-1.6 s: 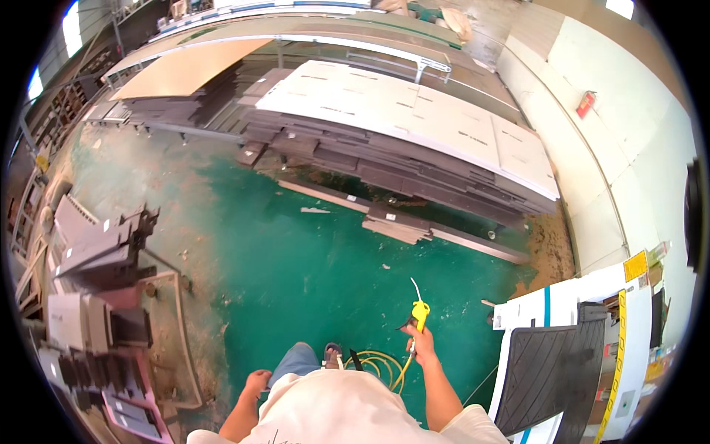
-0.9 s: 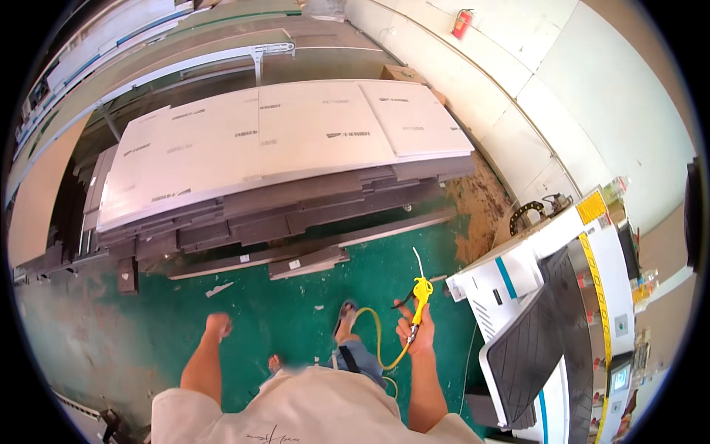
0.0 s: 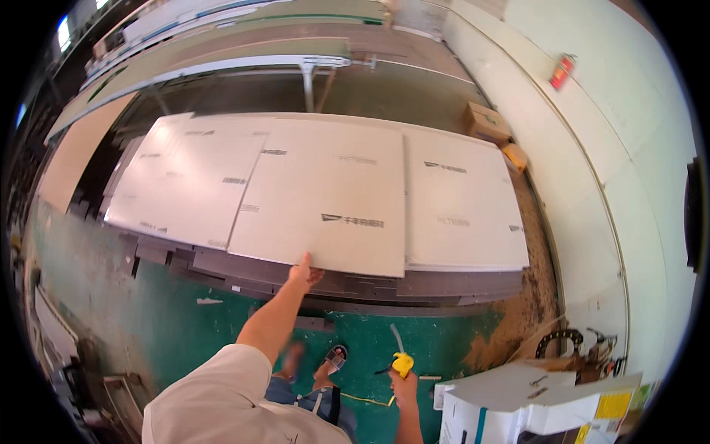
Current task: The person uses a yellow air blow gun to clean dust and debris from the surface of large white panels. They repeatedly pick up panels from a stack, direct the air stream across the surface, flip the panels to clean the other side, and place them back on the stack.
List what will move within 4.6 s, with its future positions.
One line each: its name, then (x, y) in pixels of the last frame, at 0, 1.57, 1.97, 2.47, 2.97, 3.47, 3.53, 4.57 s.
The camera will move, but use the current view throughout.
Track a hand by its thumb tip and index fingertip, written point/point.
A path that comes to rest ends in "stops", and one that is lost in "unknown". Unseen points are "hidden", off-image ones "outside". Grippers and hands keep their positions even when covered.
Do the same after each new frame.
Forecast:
yellow air blow gun: (402, 364) outside outside hidden outside hidden hidden outside
square white printed panel: (325, 194) outside outside outside outside outside outside outside
left hand: (309, 252)/(316, 262) (344, 380)/(348, 383) outside outside outside outside outside outside
right hand: (392, 371)/(396, 365) outside outside outside outside unknown

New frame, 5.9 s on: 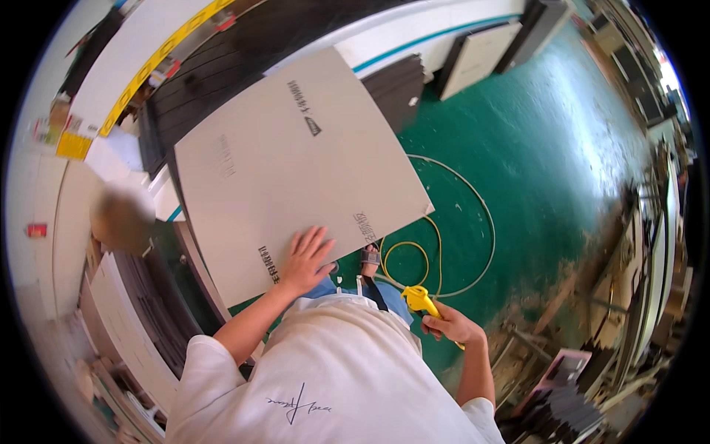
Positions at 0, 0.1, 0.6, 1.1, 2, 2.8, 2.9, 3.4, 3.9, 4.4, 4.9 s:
yellow air blow gun: (418, 300) (419, 279) (250, 205) (216, 282) (260, 308) (187, 234) stops
square white printed panel: (294, 172) (291, 172) (296, 164) (296, 164) (296, 164) (293, 168) (294, 168) (312, 187) (310, 191) (307, 191) (310, 185)
small metal scraper blade: hidden hidden hidden hidden outside (319, 44) (319, 42) (311, 37) (258, 70) (319, 40) (309, 37)
left hand: (332, 266)/(333, 241) (294, 268)/(283, 246) (217, 282)/(206, 273) (225, 284)/(220, 286) (273, 309)/(267, 322) (194, 221)/(197, 237) (195, 224)/(196, 240) stops
right hand: (426, 315)/(421, 311) (422, 302)/(418, 297) (247, 230)/(247, 221) (276, 72)/(277, 72) outside (314, 40)/(319, 36) (314, 38)/(318, 35) (309, 34)/(311, 33) (259, 72)/(259, 71) (317, 32)/(320, 31) (308, 35)/(308, 33)

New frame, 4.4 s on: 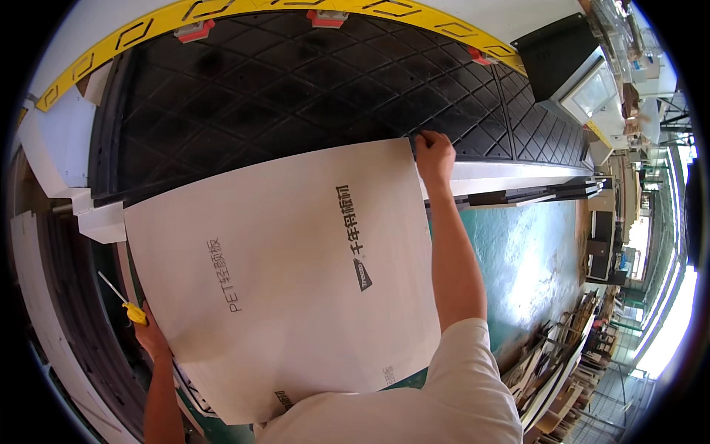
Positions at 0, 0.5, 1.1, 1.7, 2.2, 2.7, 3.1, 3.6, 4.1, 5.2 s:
yellow air blow gun: (135, 314) (138, 311) (138, 311) (139, 310) (144, 305) (144, 316) (147, 314) (151, 289) (134, 296) (148, 297)
square white printed panel: (283, 277) (288, 276) (287, 275) (290, 274) (286, 275) (268, 280) (256, 285) (253, 284) (272, 288) (230, 281)
small metal scraper blade: (414, 145) (408, 136) (409, 134) (411, 133) (235, 160) (412, 138) (273, 162) (234, 176) (419, 161) (389, 148)
left hand: (145, 304)/(143, 312) (149, 302)/(148, 314) (148, 302)/(147, 316) (148, 300)/(148, 313) (153, 298)/(152, 305) (163, 308)/(154, 301) (165, 313)/(157, 297) (166, 312)/(165, 295) (157, 316)/(157, 289) (162, 315)/(161, 301)
right hand: (421, 137)/(423, 134) (411, 134)/(413, 130) (404, 137)/(404, 134) (412, 135)/(415, 131) (242, 161)/(242, 161) (410, 140)/(417, 137) (270, 162)/(273, 159) (229, 182)/(236, 176) (417, 153)/(427, 148) (380, 152)/(388, 143)

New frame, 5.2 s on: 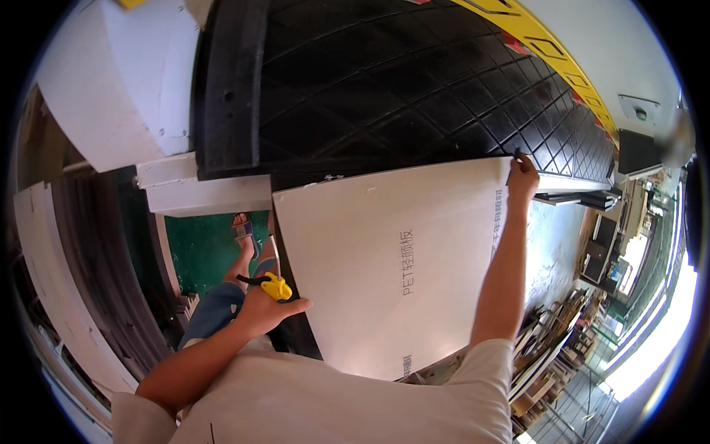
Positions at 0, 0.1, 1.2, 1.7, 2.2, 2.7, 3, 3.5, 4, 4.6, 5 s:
yellow air blow gun: (275, 286) (277, 287) (302, 296) (295, 303) (293, 302) (286, 299) (294, 339) (295, 359) (293, 251) (294, 260) (294, 266)
square white printed panel: (413, 266) (409, 269) (410, 279) (404, 281) (403, 284) (386, 280) (385, 297) (377, 302) (390, 318) (404, 316) (396, 309)
small metal scraper blade: (516, 158) (522, 163) (461, 173) (413, 181) (289, 200) (279, 199) (273, 198) hidden hidden (342, 384) (344, 385)
left hand: (308, 306)/(290, 287) (310, 307)/(291, 276) (326, 311)/(284, 262) (323, 310)/(286, 271) (325, 308)/(292, 272) (321, 303)/(288, 272) (324, 337)/(286, 308) (321, 360)/(299, 342) (325, 279)/(297, 252) (319, 271)/(284, 243) (300, 273)/(271, 243)
right hand: (511, 160)/(515, 153) (521, 163)/(527, 162) (383, 179)/(386, 174) (396, 183)/(399, 181) (305, 207)/(298, 201) (310, 267)/(294, 268) (296, 199)/(286, 196) (313, 259)/(312, 258) (345, 343)/(333, 345) (351, 382)/(346, 384) (337, 352)/(335, 352)

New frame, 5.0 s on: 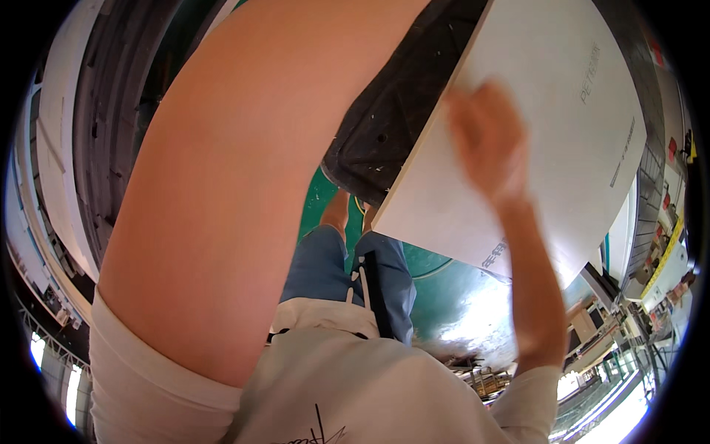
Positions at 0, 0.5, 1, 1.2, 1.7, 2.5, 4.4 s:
yellow air blow gun: outside outside (390, 65) (414, 83) (422, 89) hidden hidden
square white printed panel: (538, 139) (554, 151) (558, 206) (543, 225) (525, 222) (531, 241) (571, 276)
small metal scraper blade: (397, 202) (394, 211) (391, 219) (421, 246) (467, 287) (498, 283) (551, 299)
left hand: outside (518, 14)/outside (412, 133)/(361, 93) (440, 164)/(375, 116) (437, 172)/(372, 126) (429, 158)/(354, 133) (493, 224)/(458, 226)
right hand: (458, 109)/(455, 105) (454, 153)/(449, 144) (420, 222)/(409, 222) (400, 221)/(393, 226) (483, 270)/(469, 276) (516, 278)/(512, 280) (560, 294)/(555, 296)

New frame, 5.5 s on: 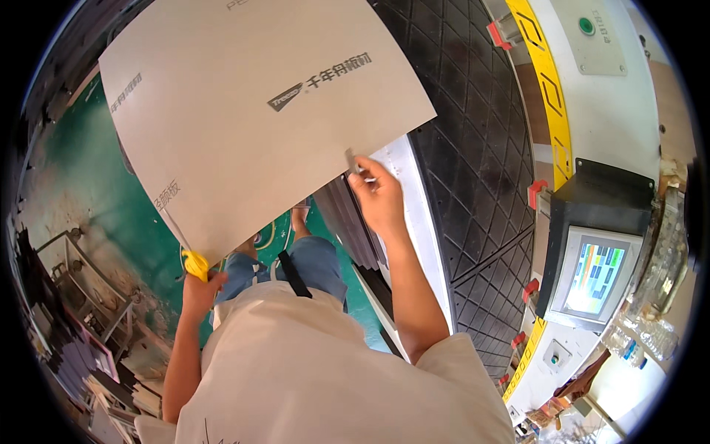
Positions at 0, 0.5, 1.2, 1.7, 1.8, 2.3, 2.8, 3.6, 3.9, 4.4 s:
yellow air blow gun: (195, 264) (177, 264) (177, 264) (178, 262) (178, 262) (178, 261) (179, 261) (177, 259) (142, 215) (149, 200)
square white printed panel: (250, 100) (248, 99) (251, 103) (254, 109) (255, 109) (258, 111) (259, 109) (258, 106) (257, 110) (242, 133)
small metal scraper blade: (352, 161) (437, 99) (436, 107) (428, 104) (410, 116) (416, 107) (413, 110) (444, 101) (433, 100) (284, 187)
left hand: (218, 270)/(218, 272) (200, 259)/(202, 269) (199, 261)/(201, 268) (199, 259)/(202, 267) (199, 259)/(202, 267) (200, 257)/(203, 265) (200, 258)/(204, 265) (200, 258)/(199, 263) (168, 213)/(168, 222) (171, 201)/(173, 209)
right hand: (351, 176)/(352, 161) (440, 112)/(442, 113) (445, 114)/(444, 108) (432, 116)/(432, 115) (411, 133)/(409, 128) (416, 121)/(416, 124) (408, 125)/(408, 128) (450, 111)/(452, 107) (439, 110)/(440, 105) (294, 203)/(292, 200)

